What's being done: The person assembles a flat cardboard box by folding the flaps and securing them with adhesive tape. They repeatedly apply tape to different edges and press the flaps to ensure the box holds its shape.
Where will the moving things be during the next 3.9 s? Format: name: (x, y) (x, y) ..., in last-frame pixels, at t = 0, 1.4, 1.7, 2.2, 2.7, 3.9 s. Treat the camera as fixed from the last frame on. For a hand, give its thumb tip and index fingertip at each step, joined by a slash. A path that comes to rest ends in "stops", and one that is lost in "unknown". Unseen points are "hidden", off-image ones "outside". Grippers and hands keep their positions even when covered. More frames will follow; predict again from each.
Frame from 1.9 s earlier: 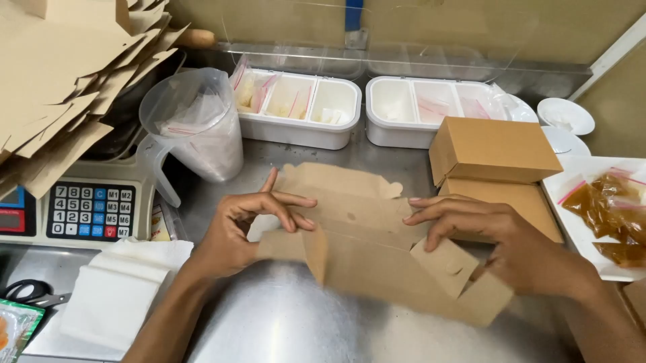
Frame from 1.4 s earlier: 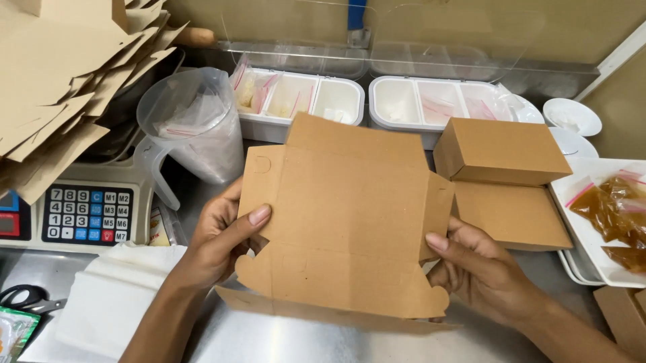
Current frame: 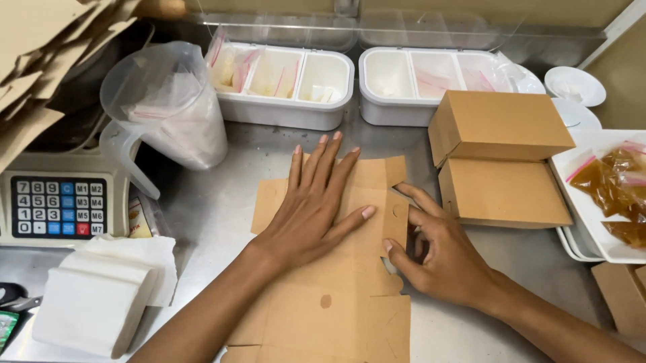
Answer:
left hand: (371, 209)/(358, 150) (367, 250)/(373, 184) stops
right hand: (385, 245)/(389, 242) (367, 271)/(367, 192) (369, 277)/(363, 195) (379, 250)/(368, 192) (389, 224)/(372, 193) (378, 256)/(365, 199)

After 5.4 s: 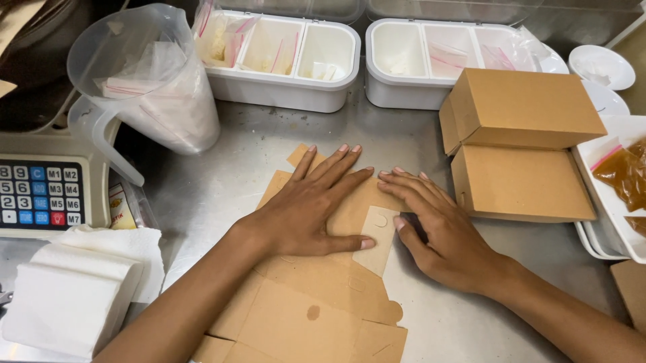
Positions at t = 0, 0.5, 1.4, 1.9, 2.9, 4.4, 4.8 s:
flat brown cardboard box blank: (321, 276) (321, 277) (321, 277) (321, 277) (321, 276) (326, 275) (334, 280)
left hand: (373, 246)/(373, 170) (372, 247)/(373, 171) (373, 248)/(372, 170) (373, 247)/(373, 171) (373, 247)/(373, 170) (276, 183)/(273, 175) (288, 180)/(288, 181)
right hand: (398, 219)/(377, 186) (378, 265)/(371, 187) (393, 221)/(379, 183) (397, 217)/(379, 184) (378, 264)/(373, 185) (405, 218)/(369, 201) (398, 194)/(379, 202)

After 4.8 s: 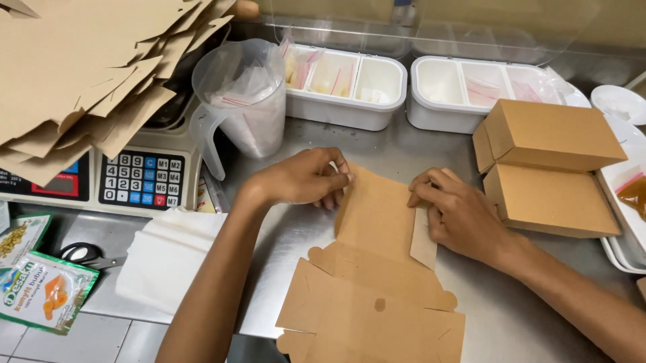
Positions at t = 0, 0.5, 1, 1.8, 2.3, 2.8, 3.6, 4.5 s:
flat brown cardboard box blank: (381, 272) (404, 279) (412, 285) stops
left hand: (349, 181)/(344, 184) (358, 229)/(367, 216) (364, 248)/(374, 150) (369, 241)/(371, 155) (369, 214)/(371, 150) (371, 215)/(372, 153) (372, 249)/(374, 154) (370, 209)/(373, 157)
right hand: (438, 201)/(420, 208) (397, 190)/(386, 193) (380, 233)/(371, 184) stops

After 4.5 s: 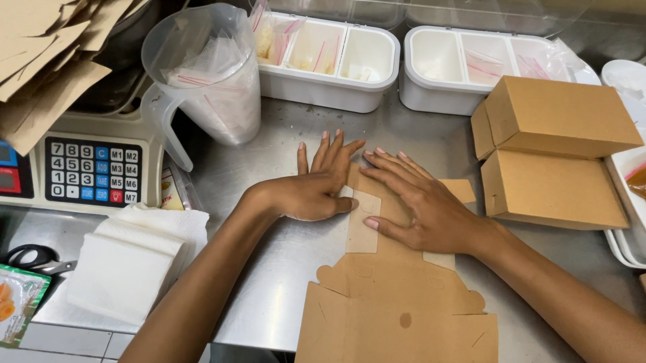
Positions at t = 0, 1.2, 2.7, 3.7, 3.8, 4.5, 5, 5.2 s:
flat brown cardboard box blank: (401, 285) (401, 286) (400, 286) (402, 284) (400, 282) (390, 225) (443, 112) (434, 162)
left hand: (357, 202)/(361, 143) (359, 248)/(360, 136) (352, 189)/(356, 138) (359, 230)/(356, 136) (360, 214)/(357, 135) (334, 132)/(328, 152) (290, 88)/(295, 86) (286, 131)/(314, 165)
right hand: (369, 225)/(361, 174) (369, 226)/(360, 173) (368, 226)/(362, 175) (377, 210)/(368, 173) (399, 182)/(393, 168) (482, 162)/(502, 185) (564, 129)/(554, 113) (544, 139)/(527, 137)

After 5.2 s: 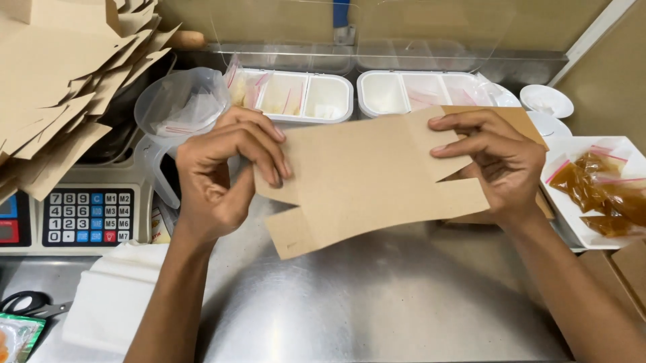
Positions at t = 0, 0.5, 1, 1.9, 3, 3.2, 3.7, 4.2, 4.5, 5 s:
flat brown cardboard box blank: (368, 176) (339, 226) (336, 236) stops
left hand: (251, 163)/(273, 186) (303, 251)/(318, 265) (341, 260)/(343, 244) (358, 267)/(350, 239) (330, 228)/(333, 220) (262, 221)/(266, 213) (289, 262)/(287, 254) (292, 290)/(285, 271) (290, 289)/(287, 262) (289, 268)/(289, 235)
right hand: (452, 152)/(440, 152) (401, 246)/(384, 267) (383, 266)/(354, 221) (396, 269)/(390, 255) (374, 228)/(375, 225) (375, 228)/(373, 227) (355, 248)/(344, 241) (346, 277)/(312, 281) stops

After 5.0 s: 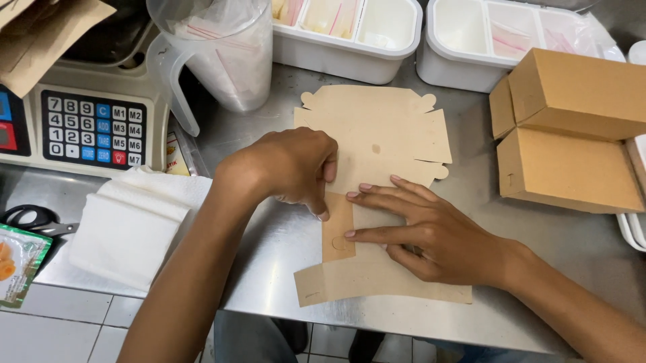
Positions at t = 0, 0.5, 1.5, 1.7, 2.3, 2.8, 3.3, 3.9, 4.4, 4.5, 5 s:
flat brown cardboard box blank: (378, 193) (381, 190) (371, 198) (370, 202) (367, 204) (349, 215) (353, 215) stops
left hand: (321, 223)/(323, 185) (333, 182)/(353, 173) (394, 184)/(383, 174) (391, 181)/(382, 173) (392, 193)/(385, 130) (379, 223)/(388, 156) (379, 222)/(388, 153) (383, 228)/(383, 129) (382, 228)/(382, 127) (380, 227)/(382, 128) (377, 221)/(383, 121)
right hand: (384, 242)/(347, 237) (387, 237)/(356, 206) (446, 169)/(423, 146) (440, 182)/(414, 156) (426, 178)/(403, 158) (399, 230)/(384, 153) (401, 217)/(383, 151) (405, 197)/(388, 148) (398, 225)/(384, 153) stops

